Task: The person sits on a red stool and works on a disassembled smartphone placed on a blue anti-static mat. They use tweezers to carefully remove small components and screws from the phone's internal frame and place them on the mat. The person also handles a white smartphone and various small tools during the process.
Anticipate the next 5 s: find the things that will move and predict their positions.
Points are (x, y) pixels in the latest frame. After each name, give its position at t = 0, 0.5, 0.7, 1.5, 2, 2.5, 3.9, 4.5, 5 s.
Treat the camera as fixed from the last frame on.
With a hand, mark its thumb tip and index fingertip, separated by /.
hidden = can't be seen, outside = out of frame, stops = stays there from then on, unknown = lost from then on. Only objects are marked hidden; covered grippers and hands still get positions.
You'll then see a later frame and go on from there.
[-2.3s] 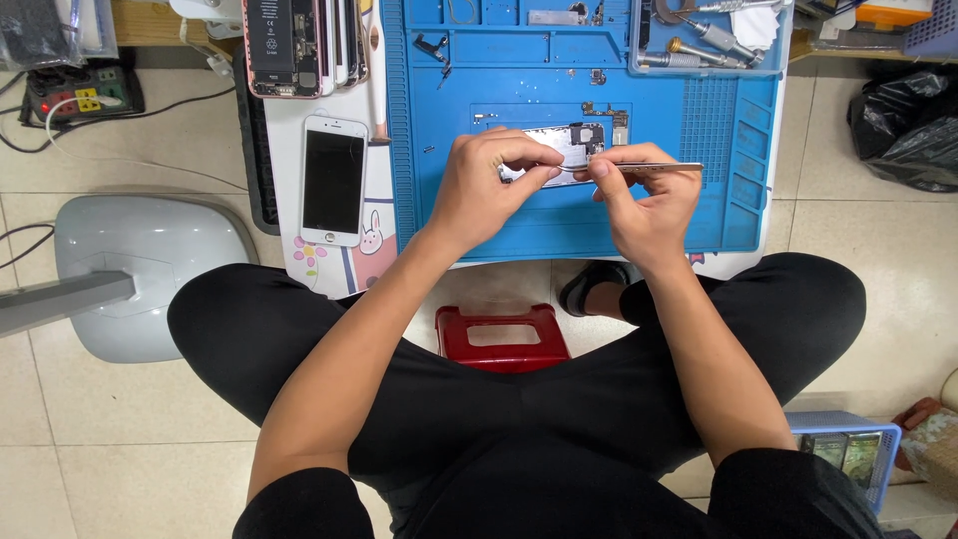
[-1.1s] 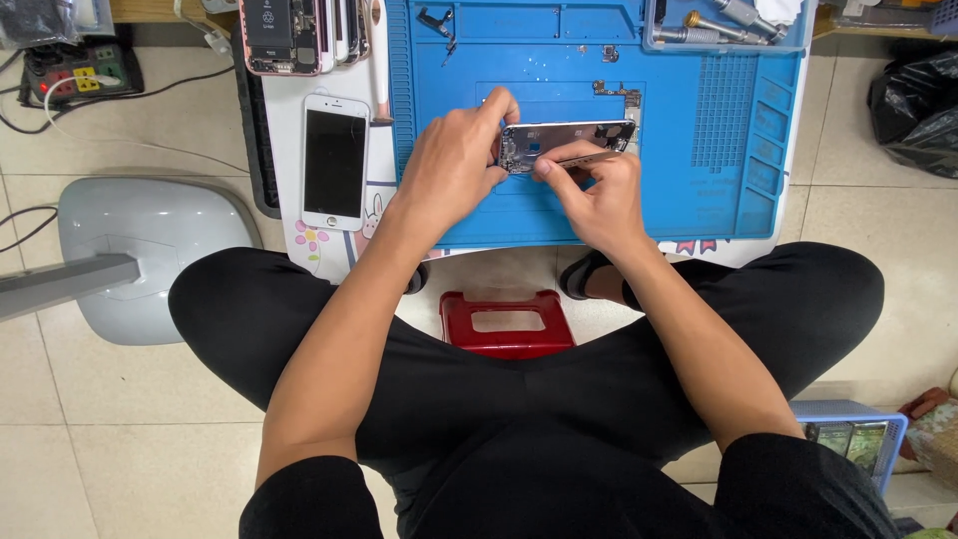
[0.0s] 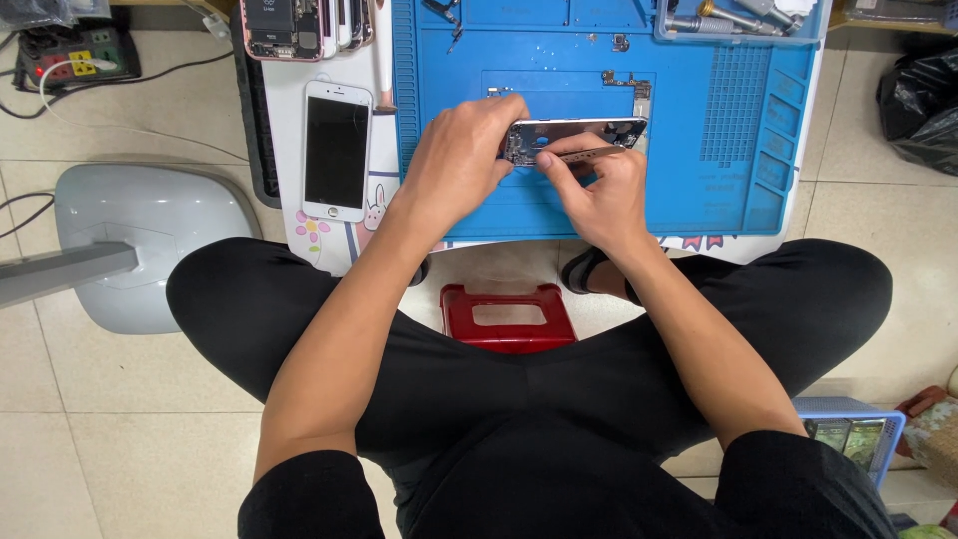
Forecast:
curved metal tweezers: (582, 154) (581, 155) (581, 156) (761, 128) (847, 78) (686, 142) (699, 133) stops
silver precision screwdriver: (762, 9) (762, 9) (762, 9) (762, 9) (762, 9) (762, 9) (571, 106) (539, 120) (543, 117)
right hand: (542, 153)/(544, 156) (543, 155)/(542, 158) (542, 154)/(541, 156) (713, 110)/(723, 113) (796, 52)/(809, 69) (709, 127)/(684, 124) (567, 97)/(571, 105) (537, 107)/(543, 116) (541, 104)/(547, 112)

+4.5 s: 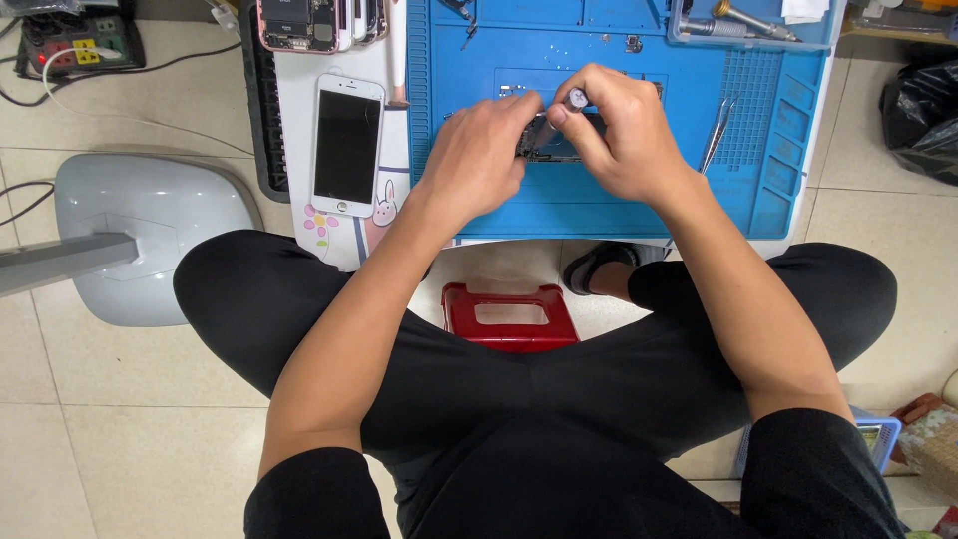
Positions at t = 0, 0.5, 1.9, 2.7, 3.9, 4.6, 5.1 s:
silver precision screwdriver: (557, 118) (561, 115) (558, 116) (531, 108) hidden hidden hidden
right hand: (556, 105)/(560, 114) (559, 101)/(564, 110) (556, 104)/(563, 114) (530, 97)/(539, 89) (527, 96)/(521, 99) stops

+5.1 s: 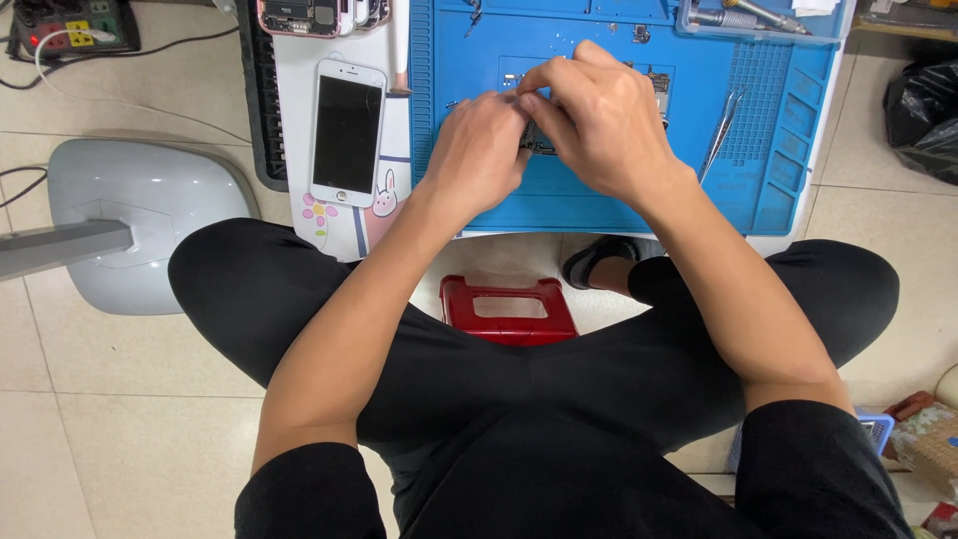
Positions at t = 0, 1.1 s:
right hand: (534, 91)/(532, 89) (626, 44)/(610, 44)

